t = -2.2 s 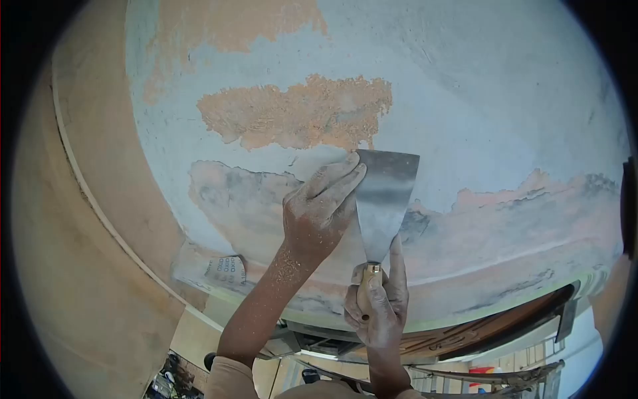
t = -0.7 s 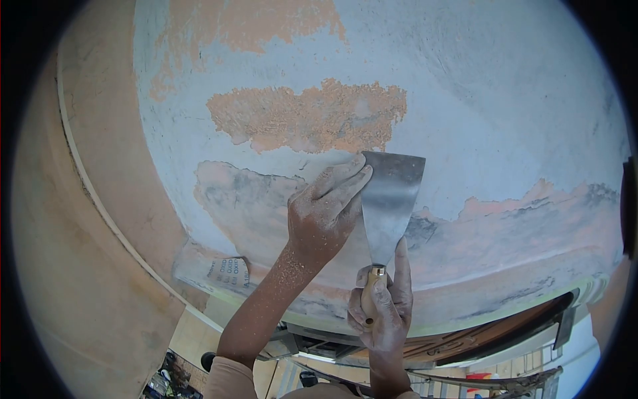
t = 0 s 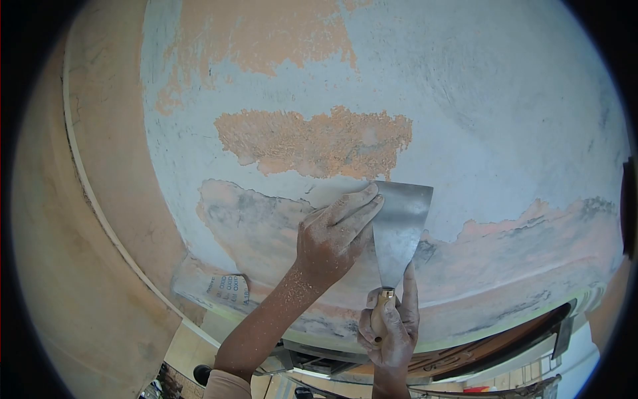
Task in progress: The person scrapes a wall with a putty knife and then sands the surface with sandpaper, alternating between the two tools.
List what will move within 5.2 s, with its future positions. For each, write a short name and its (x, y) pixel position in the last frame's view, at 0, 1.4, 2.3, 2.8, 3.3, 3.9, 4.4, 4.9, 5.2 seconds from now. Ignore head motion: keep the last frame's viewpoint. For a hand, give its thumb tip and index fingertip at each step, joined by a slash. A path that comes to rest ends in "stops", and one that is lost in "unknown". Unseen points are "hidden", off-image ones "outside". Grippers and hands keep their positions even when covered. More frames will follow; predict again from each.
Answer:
putty knife with wooden handle: (398, 241) (392, 235) (405, 247) (413, 244) (413, 239) (414, 244) (414, 242) (416, 240) (414, 231)
left hand: (368, 221)/(377, 201) (366, 214)/(377, 193) (377, 222)/(388, 202) (386, 220)/(397, 201) (386, 218)/(397, 197) (384, 220)/(396, 201) (386, 221)/(396, 200) (386, 217)/(395, 198) (386, 210)/(397, 191)
right hand: (391, 301)/(401, 263) (386, 300)/(399, 262) (399, 307)/(411, 267) (409, 306)/(418, 267) (411, 303)/(419, 263) (410, 305)/(418, 264) (410, 302)/(418, 262) stops

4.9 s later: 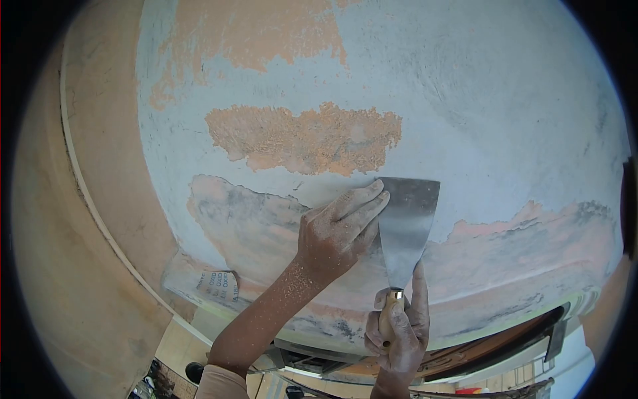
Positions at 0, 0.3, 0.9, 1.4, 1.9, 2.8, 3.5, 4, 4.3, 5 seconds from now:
putty knife with wooden handle: (405, 239) (402, 230) (405, 232) (408, 231) (407, 231) (410, 224) (406, 227) stops
left hand: (374, 215)/(383, 196) (374, 208)/(385, 188) (372, 201)/(385, 184) (374, 202)/(388, 184) (378, 201)/(390, 181) (374, 197)/(389, 180) (370, 197)/(383, 180) (373, 196)/(385, 178) (376, 197)/(388, 177) (380, 197)/(391, 177)
right hand: (398, 303)/(410, 261) (396, 300)/(409, 258) (402, 298)/(414, 256) (403, 299)/(414, 256) (403, 298)/(414, 255) (405, 294)/(418, 251) (401, 293)/(415, 248) (402, 295)/(415, 249) (402, 293)/(415, 249) (404, 297)/(418, 253)

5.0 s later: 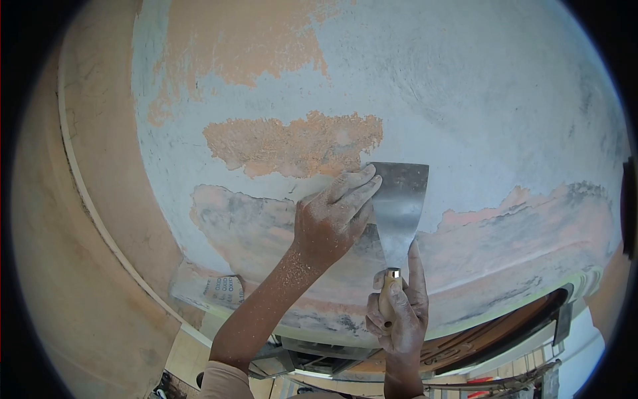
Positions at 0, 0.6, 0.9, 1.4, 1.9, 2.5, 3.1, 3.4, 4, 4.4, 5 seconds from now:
putty knife with wooden handle: (398, 221) (397, 219) (398, 214) (395, 217) (399, 222) (401, 213) (405, 203) (406, 202) (406, 207) (408, 206) (408, 202)
left hand: (368, 194)/(376, 175) (367, 191)/(375, 171) (367, 186)/(375, 168) (364, 189)/(373, 171) (369, 193)/(377, 176) (371, 188)/(379, 170) (375, 178)/(383, 159) (376, 176)/(385, 156) (377, 179)/(386, 161) (375, 180)/(386, 164) (381, 189)/(388, 159)
right hand: (397, 284)/(409, 243) (396, 281)/(410, 239) (399, 279)/(408, 237) (396, 282)/(407, 238) (397, 282)/(407, 240) (401, 274)/(411, 232) (402, 274)/(414, 231) (402, 271)/(415, 229) (400, 273)/(413, 232) (404, 268)/(415, 228) (405, 269)/(417, 225)

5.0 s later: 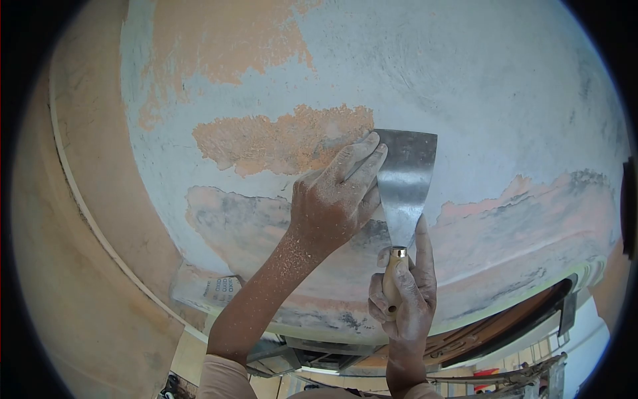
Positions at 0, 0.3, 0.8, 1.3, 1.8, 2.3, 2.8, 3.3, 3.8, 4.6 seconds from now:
putty knife with wooden handle: (404, 196) (396, 226) (361, 324) (468, 283) (450, 266) (457, 262) (471, 260) (480, 263) (391, 239) (388, 217)
left hand: (374, 183)/(381, 151) (356, 214)/(363, 190) (321, 314)/(320, 311) (270, 359)/(261, 343) outside/(229, 398) (281, 342)/(268, 312) (408, 206)/(395, 139) (379, 249)/(378, 243) (356, 223)/(363, 198) (365, 217)/(367, 183)
right hand: (402, 266)/(414, 219) (402, 287)/(412, 243) (387, 355)/(381, 326) (450, 327)/(462, 298) (437, 306)/(450, 283) (441, 306)/(457, 283) (446, 304)/(467, 285) (452, 304)/(472, 283) (395, 296)/(404, 250) (392, 282)/(402, 233)

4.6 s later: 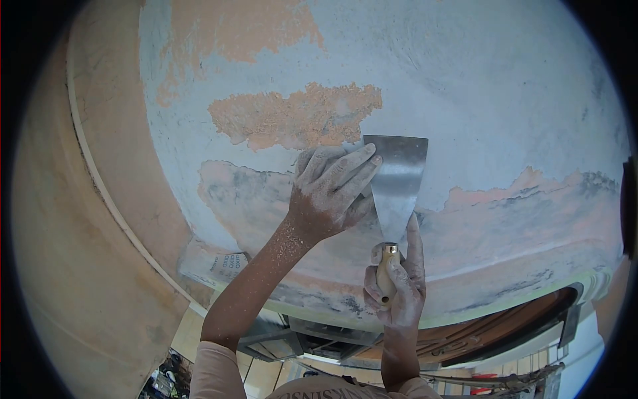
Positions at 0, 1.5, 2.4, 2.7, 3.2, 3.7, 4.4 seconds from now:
putty knife with wooden handle: (395, 197) (392, 189) (393, 183) (394, 184) (394, 177) (395, 183) (394, 172)
left hand: (372, 196)/(375, 161) (356, 184)/(370, 146) (370, 187)/(374, 135) (362, 182)/(372, 137) (372, 182)/(373, 130) (362, 183)/(374, 136) (359, 172)/(372, 124)
right hand: (395, 262)/(408, 215) (391, 253)/(404, 211) (393, 248)/(407, 205) (394, 251)/(407, 207) (396, 247)/(406, 203) (398, 251)/(409, 207) (394, 244)/(405, 201)

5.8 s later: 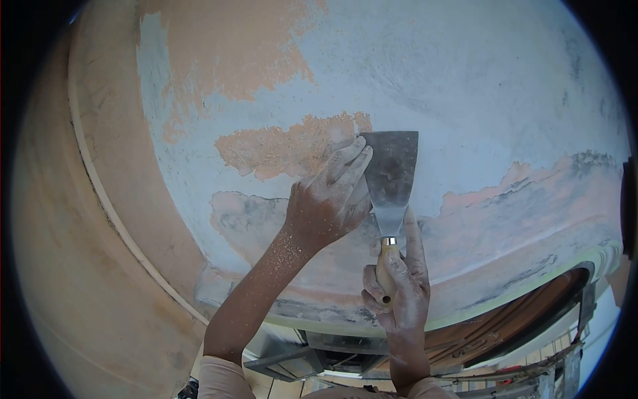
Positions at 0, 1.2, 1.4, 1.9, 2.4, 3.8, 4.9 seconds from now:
putty knife with wooden handle: (390, 194) (389, 184) (394, 201) (393, 198) (393, 197) (396, 194) (402, 190)
left hand: (365, 189)/(368, 148) (364, 182)/(365, 140) (366, 199)/(372, 162) (365, 196)/(370, 158) (364, 194)/(372, 156) (365, 186)/(372, 151) (373, 180)/(377, 145)
right hand: (392, 252)/(401, 211) (390, 245)/(400, 207) (395, 255)/(404, 217) (399, 254)/(406, 215) (398, 254)/(405, 216) (402, 252)/(407, 212) (406, 248)/(415, 211)

